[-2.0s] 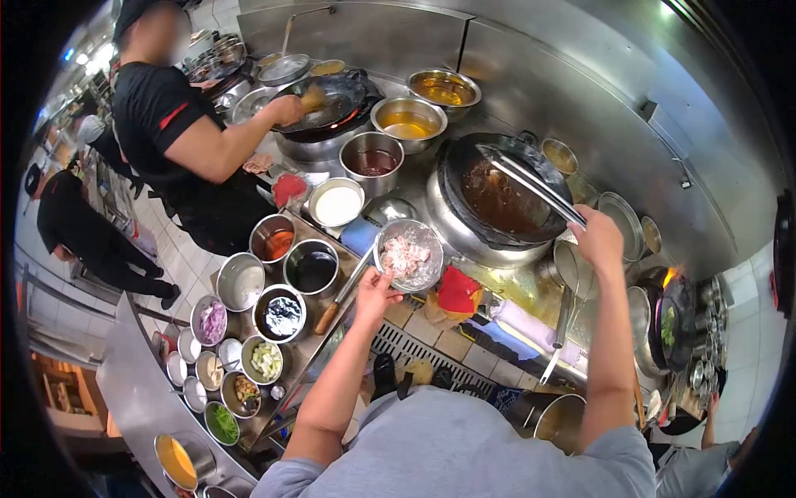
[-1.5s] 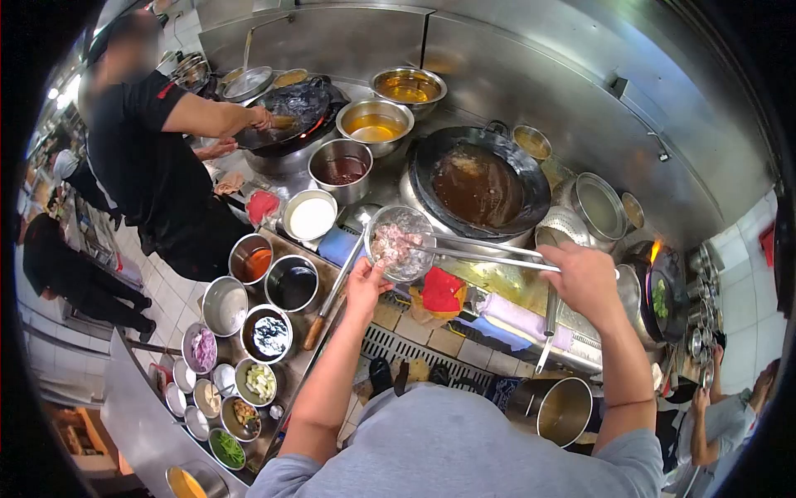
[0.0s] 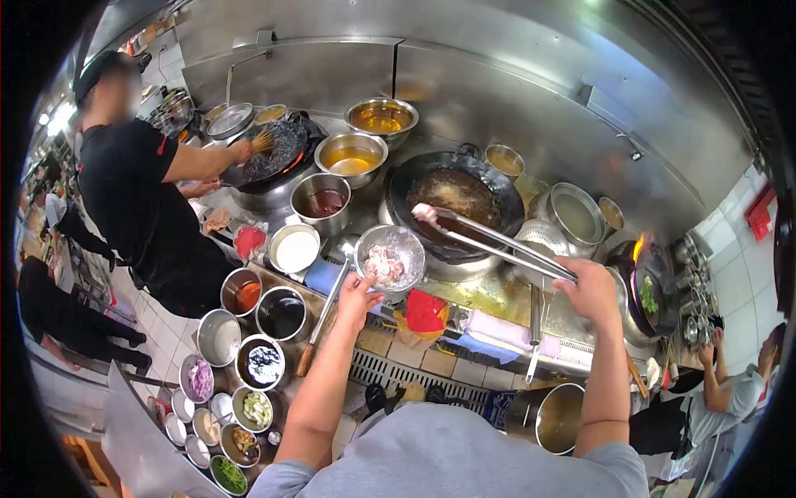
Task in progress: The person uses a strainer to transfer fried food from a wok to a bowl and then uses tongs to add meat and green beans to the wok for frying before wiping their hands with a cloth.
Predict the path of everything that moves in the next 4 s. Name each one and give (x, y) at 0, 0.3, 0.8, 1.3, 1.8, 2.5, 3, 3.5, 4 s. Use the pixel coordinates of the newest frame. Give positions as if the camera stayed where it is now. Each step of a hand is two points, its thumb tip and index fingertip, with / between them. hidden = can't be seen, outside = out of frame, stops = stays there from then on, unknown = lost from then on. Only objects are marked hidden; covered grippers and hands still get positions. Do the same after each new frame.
long metal tongs: (504, 245) (509, 237) (429, 265) (518, 239) (467, 256) (526, 232) (488, 218) (459, 238) (471, 198)
starch-smeared steel bowl: (389, 259) (397, 263) (383, 264) (395, 257) (377, 257) (393, 248) (372, 249) (364, 236) (371, 241)
small coated meat piece: (424, 213) (465, 222) hidden hidden hidden hidden hidden hidden hidden
left hand: (371, 273)/(372, 274) (372, 273)/(372, 278) (359, 272)/(354, 276) (371, 265)/(369, 272) (357, 262)/(354, 272) (367, 256)/(369, 260) (353, 260)/(351, 267) (350, 252)/(348, 261) (352, 253)/(348, 262)
right hand: (557, 280)/(558, 257) (544, 256)/(548, 241) (503, 283)/(505, 262) (568, 274)/(572, 252) (522, 276)/(522, 248) (584, 279)/(590, 255) (537, 249)/(543, 228) (522, 274)/(523, 251) (502, 229)/(509, 212)

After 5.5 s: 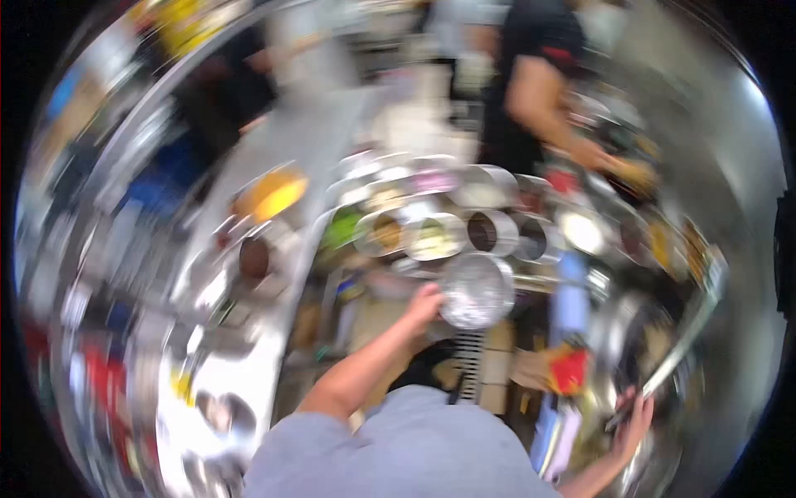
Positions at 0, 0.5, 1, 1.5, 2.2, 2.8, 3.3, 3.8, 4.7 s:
long metal tongs: (682, 339) (430, 336) (381, 339) (360, 405) (526, 390) (602, 332) (618, 362) (681, 414) (712, 371)
starch-smeared steel bowl: (475, 291) (192, 412) (185, 342) (185, 342) (185, 342) hidden hidden hidden hidden
shiny steel bowl: hidden hidden (212, 418) (289, 396) (428, 352) (496, 311) (561, 309) (633, 328) (526, 288)
bunch of green beans: hidden hidden (212, 431) (273, 395) (425, 342) (505, 293) (575, 293) (637, 312) (528, 266)
slab of raw meat: hidden hidden (216, 421) (290, 401) (423, 356) (492, 309) (578, 294) (688, 326) hidden
slab of raw meat: hidden hidden hidden hidden hidden hidden hidden (625, 328) (521, 284)
left hand: (444, 299)/(447, 293) (197, 433)/(198, 434) (224, 422)/(233, 423) (269, 412)/(269, 409) (392, 346)/(394, 342) (470, 289)/(475, 287) (544, 285)/(546, 286) (606, 317)/(608, 312) (503, 281)/(498, 283)
right hand: (642, 390)/(642, 381) (476, 382)/(475, 381) (436, 389)/(435, 378) (460, 405)/(430, 386) (609, 402)/(597, 378) (650, 385)/(656, 349) (641, 418)/(654, 388) (664, 471)/(685, 456) (699, 439)/(717, 420)

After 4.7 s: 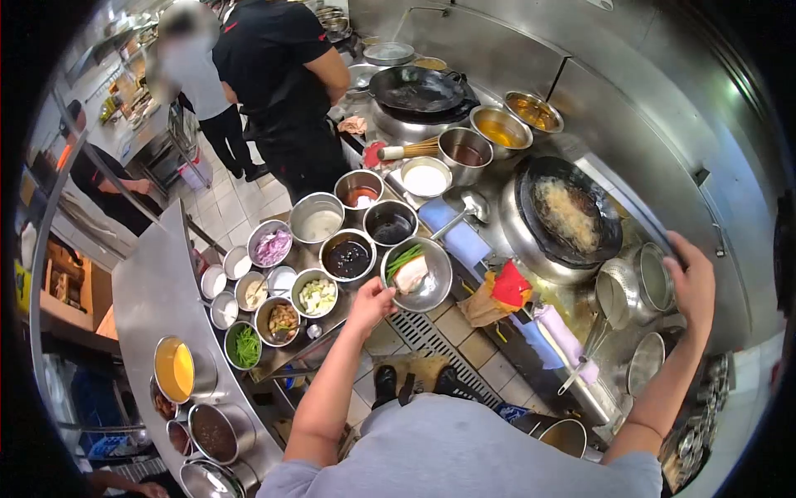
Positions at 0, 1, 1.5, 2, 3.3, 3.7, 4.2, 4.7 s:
long metal tongs: (632, 205) (563, 307) (629, 261) (623, 243) (550, 391) (568, 419) hidden hidden
shiny steel bowl: (417, 275) (492, 274) (530, 246) (474, 269) (373, 365) (410, 332) (420, 317) (470, 310)
bunch of green beans: (403, 259) (484, 264) (530, 251) (473, 274) (378, 361) (421, 330) (426, 313) (471, 312)
slab of raw meat: (410, 274) (500, 286) (567, 228) (601, 223) hidden hidden hidden hidden
left hand: (394, 285)/(392, 289) (465, 269)/(463, 269) (500, 252)/(499, 251) (446, 276)/(444, 277) (354, 385)/(353, 385) (383, 340)/(381, 344) (391, 318)/(386, 319) (436, 309)/(432, 310)
right hand: (667, 259)/(670, 234) (610, 334)/(609, 308) (669, 296)/(672, 268) (639, 260)/(646, 256) (565, 394)/(577, 407) (583, 420)/(593, 437) (585, 418)/(577, 425) (584, 374)/(596, 374)

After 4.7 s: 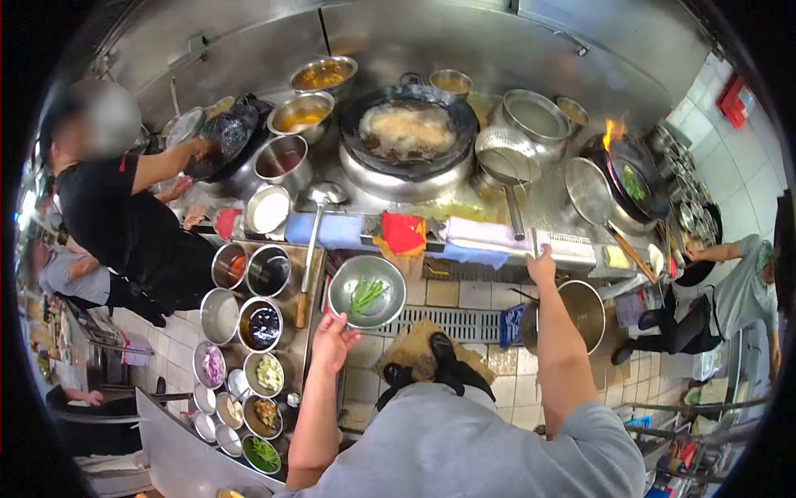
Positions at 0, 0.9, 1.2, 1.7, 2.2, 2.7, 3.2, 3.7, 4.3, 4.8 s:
shiny steel bowl: (367, 293) (324, 244) (258, 245) (359, 368) (385, 418) (389, 442) (375, 408) (380, 411) (392, 438) (381, 433)
wire-handled mesh strainer: (507, 163) (370, 268) (378, 191) (409, 125) (405, 122) (415, 115) (400, 135) (390, 109) (445, 76) (455, 78)
bunch of green beans: (366, 295) (360, 275) (367, 205) (413, 131) (414, 129) (414, 133) (414, 138) (407, 112) (457, 83) (469, 86)
left hand: (343, 314)/(340, 316) (308, 271)/(300, 274) (258, 281)/(257, 292) (351, 394)/(354, 401) (377, 444)/(380, 449) (384, 468)/(390, 469) (371, 440)/(375, 442) (375, 441)/(377, 437) (390, 465)/(397, 468) (379, 464)/(383, 464)
right hand: (531, 248)/(543, 239) (482, 371)/(470, 363) (518, 301)/(502, 292) (471, 157)/(466, 159) (462, 154)/(457, 158) (523, 138)/(512, 132) (487, 163)/(491, 163) (461, 157)/(460, 157) (513, 128)/(513, 125) (516, 130)/(515, 129)

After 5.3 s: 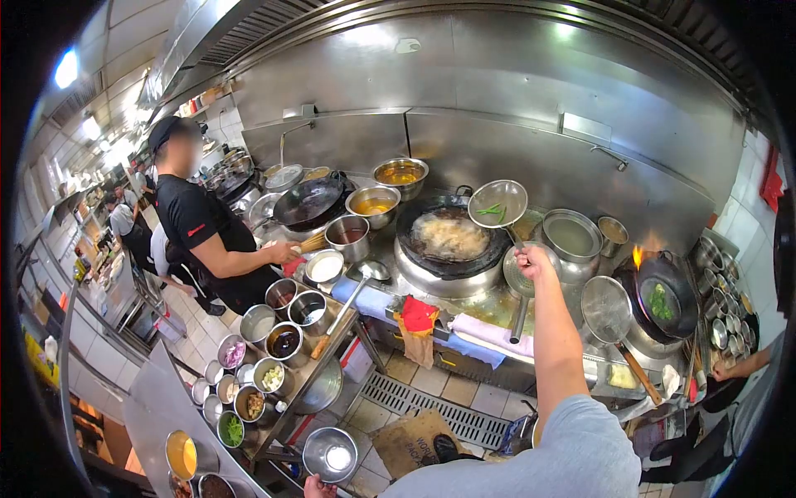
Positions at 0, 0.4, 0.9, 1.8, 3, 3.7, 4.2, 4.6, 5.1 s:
shiny steel bowl: (330, 454) (335, 450) (331, 463) outside hidden hidden hidden hidden hidden
wire-handled mesh strainer: (498, 204) (451, 235) (452, 232) hidden (447, 229) stops
bunch of green beans: (491, 210) (441, 243) hidden hidden hidden hidden hidden hidden hidden
orange cloth: (418, 347) (418, 347) (418, 347) (418, 347) (418, 347) (416, 360) (402, 363) (398, 365) (395, 362)
left hand: (315, 476)/(319, 476) (318, 470)/(321, 473) (317, 484)/(321, 484) outside (336, 458)/(339, 461) (407, 380)/(413, 383) (386, 404)/(382, 405) (372, 405)/(370, 409) (363, 401)/(359, 410)
right hand: (521, 246)/(520, 246) (489, 270)/(487, 270) (468, 271)/(465, 271) (403, 403)/(405, 404) (427, 344)/(426, 347) (415, 405)/(414, 411) outside (483, 466)/(481, 469) (486, 280)/(488, 284)

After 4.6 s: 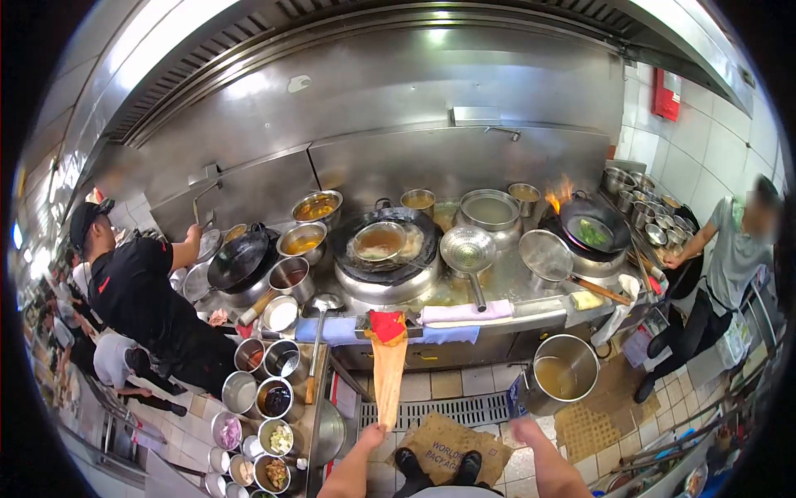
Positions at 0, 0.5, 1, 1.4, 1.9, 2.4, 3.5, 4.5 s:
wire-handled mesh strainer: (379, 242) (379, 242) (380, 237) (388, 240) (366, 253) (377, 214) (374, 246) (371, 244)
bunch of green beans: hidden hidden hidden hidden (364, 246) (371, 209) (365, 240) hidden
orange cloth: (388, 377) (388, 379) (392, 382) (388, 380) (388, 380) (395, 354) stops
left hand: (385, 422)/(384, 427) (375, 422)/(375, 433) (401, 423)/(405, 432) (395, 421)/(400, 428) (391, 424)/(397, 429) (385, 458)/(390, 462) (388, 457)/(393, 462) (365, 447)/(366, 451)
right hand: (512, 426)/(513, 430) (437, 266)/(439, 270) (444, 239)/(441, 238) (468, 227)/(460, 227) (441, 256)/(439, 256) (443, 247)/(440, 244) (411, 267)/(410, 267) (500, 430)/(503, 435)

